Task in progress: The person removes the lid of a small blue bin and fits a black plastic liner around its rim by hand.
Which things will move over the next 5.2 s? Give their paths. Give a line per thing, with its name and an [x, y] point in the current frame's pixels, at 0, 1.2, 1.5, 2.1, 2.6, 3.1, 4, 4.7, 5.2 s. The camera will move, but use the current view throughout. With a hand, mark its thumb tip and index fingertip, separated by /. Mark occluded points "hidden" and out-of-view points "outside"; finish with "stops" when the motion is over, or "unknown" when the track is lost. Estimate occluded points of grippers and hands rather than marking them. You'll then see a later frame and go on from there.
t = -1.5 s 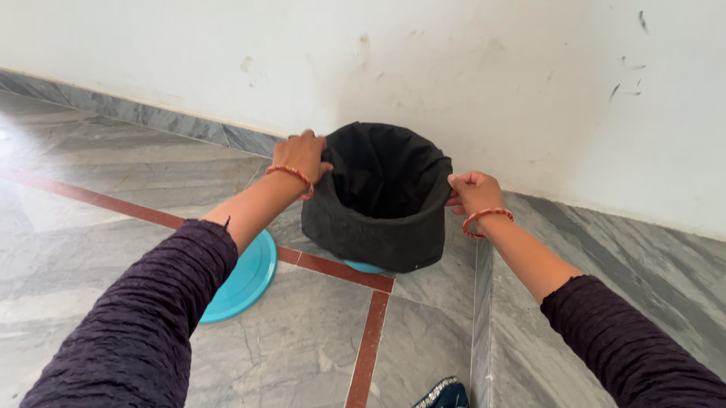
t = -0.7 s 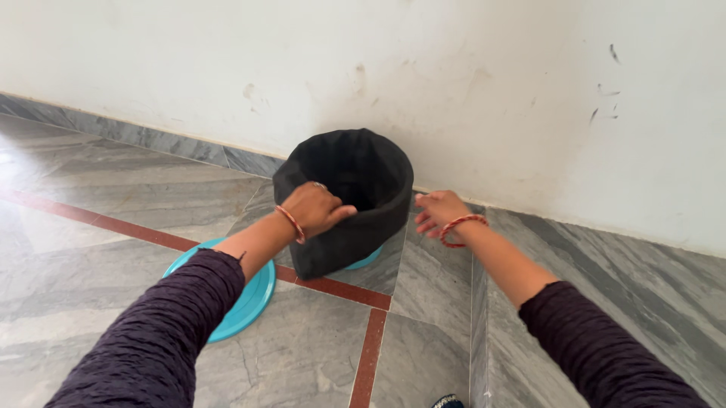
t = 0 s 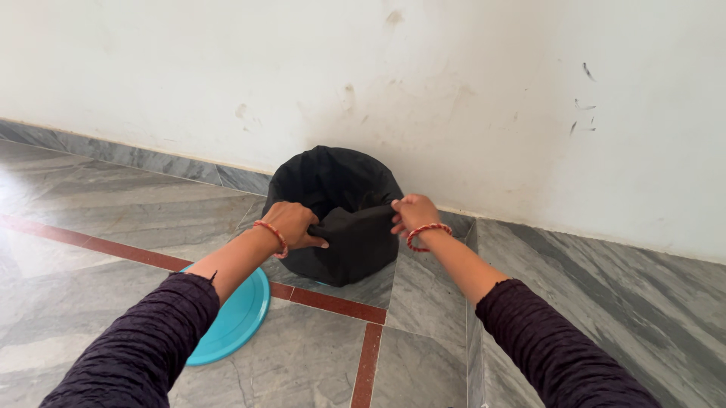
black bin liner: [337, 215] [341, 211] [336, 206] [367, 209] [366, 208] [378, 211] [383, 218] [379, 212] [375, 203]
left hand: [326, 245]/[309, 231] [312, 215]/[295, 213] [317, 230]/[299, 207] [311, 220]/[320, 208] [311, 209]/[318, 197] [352, 274]/[366, 240] [332, 184]/[313, 193] [339, 194]/[337, 184] [347, 214]/[334, 206]
right hand: [393, 202]/[394, 211] [395, 211]/[383, 202] [344, 243]/[344, 204] [424, 221]/[408, 219] [430, 202]/[422, 181] [387, 237]/[404, 239] [415, 216]/[421, 224] [421, 203]/[424, 175] [408, 206]/[430, 206]

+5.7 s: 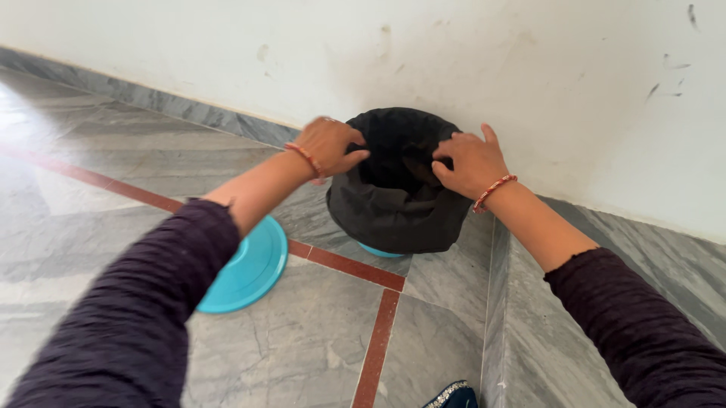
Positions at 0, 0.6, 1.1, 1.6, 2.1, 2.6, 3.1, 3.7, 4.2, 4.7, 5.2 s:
blue plastic bin lid: [245, 263] [245, 263] [245, 263] [220, 269] [264, 288] [285, 290] [332, 315] [461, 297] [557, 240] [565, 167] [500, 137]
left hand: [364, 157]/[356, 148] [242, 232]/[242, 200] [206, 275]/[202, 243] [207, 274]/[217, 254] [254, 265]/[260, 242] [210, 276]/[224, 241] [251, 286]/[268, 245] [382, 276]/[382, 245] [473, 225]/[468, 196] [459, 142]/[448, 117] [359, 149]/[336, 113]
right hand: [439, 167]/[443, 166] [320, 228]/[310, 214] [286, 259]/[274, 241] [269, 273]/[261, 252] [278, 264]/[269, 245] [291, 288]/[287, 276] [339, 309]/[337, 296] [462, 295]/[450, 275] [567, 230]/[552, 213] [578, 158]/[581, 138] [511, 125]/[512, 104]

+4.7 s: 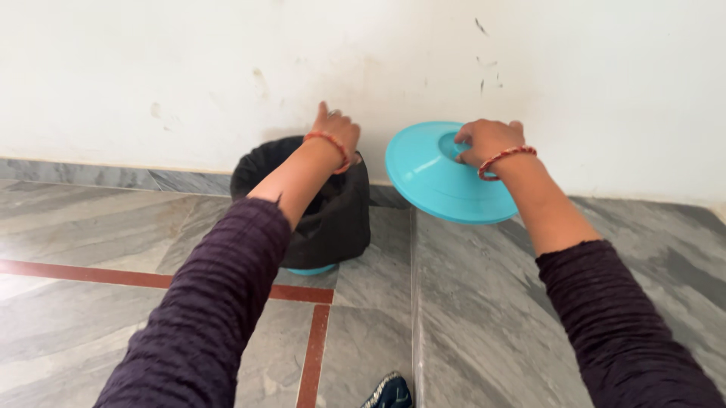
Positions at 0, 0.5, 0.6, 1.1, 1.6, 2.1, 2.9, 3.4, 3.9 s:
blue plastic bin lid: [454, 172] [389, 153] [379, 151] [326, 165] [322, 184] [325, 190] [332, 187] stops
left hand: [359, 162]/[346, 141] [268, 181]/[241, 149] [265, 185]/[241, 157] [243, 184]/[247, 173] [253, 183]/[256, 173] [256, 189]/[253, 196] [274, 190]/[269, 202] [276, 186]/[267, 199] [275, 186]/[268, 194]
right hand: [461, 163]/[462, 145] [396, 142]/[395, 122] [385, 139]/[384, 117] [332, 152]/[331, 135] [325, 173]/[321, 159] [378, 184]/[386, 177] [386, 185]/[392, 180] stops

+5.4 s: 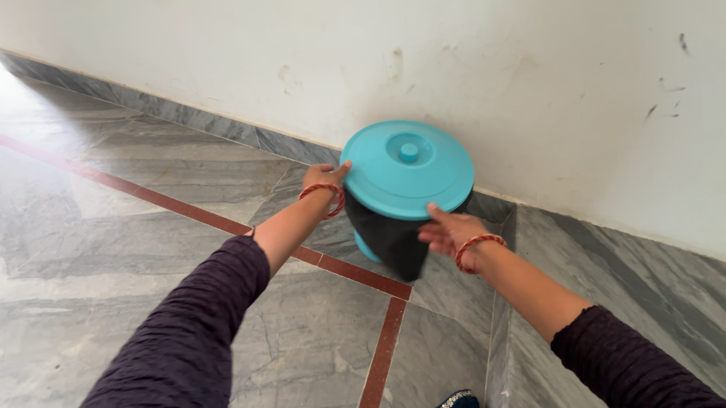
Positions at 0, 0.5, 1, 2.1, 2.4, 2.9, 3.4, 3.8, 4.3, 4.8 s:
blue plastic bin lid: [407, 169] [398, 166] [405, 166] [405, 156] [407, 145] [417, 141] [416, 142] [420, 140] [426, 150] [497, 115]
black bin liner: [395, 238] [395, 238] [395, 238] [395, 238] [395, 238] [395, 238] [395, 238] [395, 238] [420, 215] [496, 204]
small blue plastic bin: [368, 247] [368, 247] [368, 247] [368, 247] [368, 247] [368, 247] [368, 247] [368, 247] [414, 243] [509, 268]
left hand: [350, 161]/[330, 169] [352, 183]/[347, 202] [357, 187]/[351, 200] [365, 189]/[358, 130] [360, 161]/[347, 102] [388, 181]/[355, 140] [384, 200]/[350, 143] [379, 149]/[348, 142] [370, 155]/[364, 158] [413, 113]/[404, 120]
right hand: [439, 201]/[438, 215] [453, 177]/[466, 188] [461, 183]/[465, 186] [447, 179]/[451, 130] [443, 171]/[464, 135] [452, 181]/[469, 127] [448, 191]/[466, 131] [461, 157]/[484, 126] [480, 168]/[480, 168] [587, 135]/[568, 143]

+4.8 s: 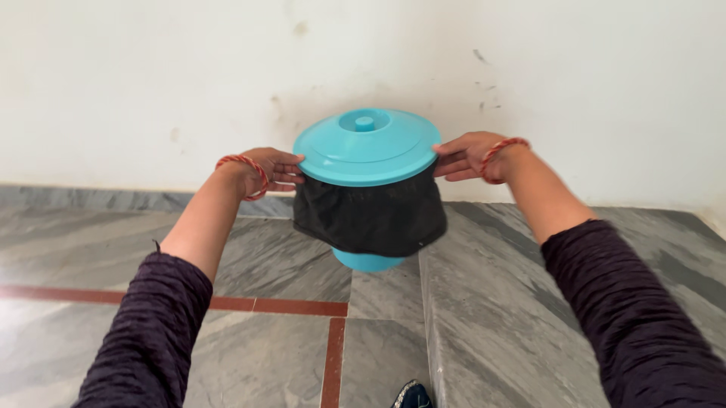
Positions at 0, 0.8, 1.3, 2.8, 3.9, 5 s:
blue plastic bin lid: [366, 146] [497, 160] [534, 157] outside outside outside
black bin liner: [370, 215] [516, 225] [541, 221] [720, 293] outside outside
small blue plastic bin: [369, 261] [507, 258] [528, 256] [674, 308] outside [704, 269]
left hand: [303, 158]/[300, 165] [426, 176]/[422, 181] [472, 178]/[453, 180] [652, 250]/[630, 221] [668, 243]/[705, 203] [671, 227]/[725, 193]
right hand: [432, 147]/[429, 156] [574, 157]/[569, 166] [619, 153]/[613, 164] outside outside outside

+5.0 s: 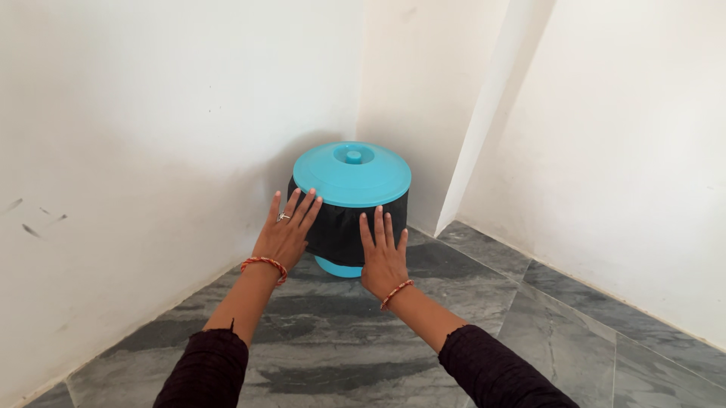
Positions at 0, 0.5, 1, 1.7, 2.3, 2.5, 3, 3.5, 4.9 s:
blue plastic bin lid: [352, 172] [350, 171] [354, 162] [359, 157] [365, 149] stops
black bin liner: [343, 231] [345, 228] [350, 216] [357, 215] [361, 207] [362, 205] [361, 201] [348, 204] [348, 204]
small blue plastic bin: [339, 269] [343, 266] [346, 250] [355, 246] [362, 239] stops
left hand: [306, 243]/[320, 200] [309, 238]/[322, 198] [308, 243]/[317, 202] [352, 194]/[312, 165] [356, 183]/[320, 159] [356, 183]/[321, 160] [351, 185]/[320, 150] [314, 215]/[301, 160] [281, 197]/[279, 151]
right hand: [374, 262]/[364, 213] [376, 266]/[364, 214] [373, 267]/[367, 213] [376, 178]/[402, 177] [383, 167]/[406, 165] [385, 165]/[407, 163] [384, 165]/[404, 164] [372, 189]/[409, 159] [325, 159]/[330, 129]

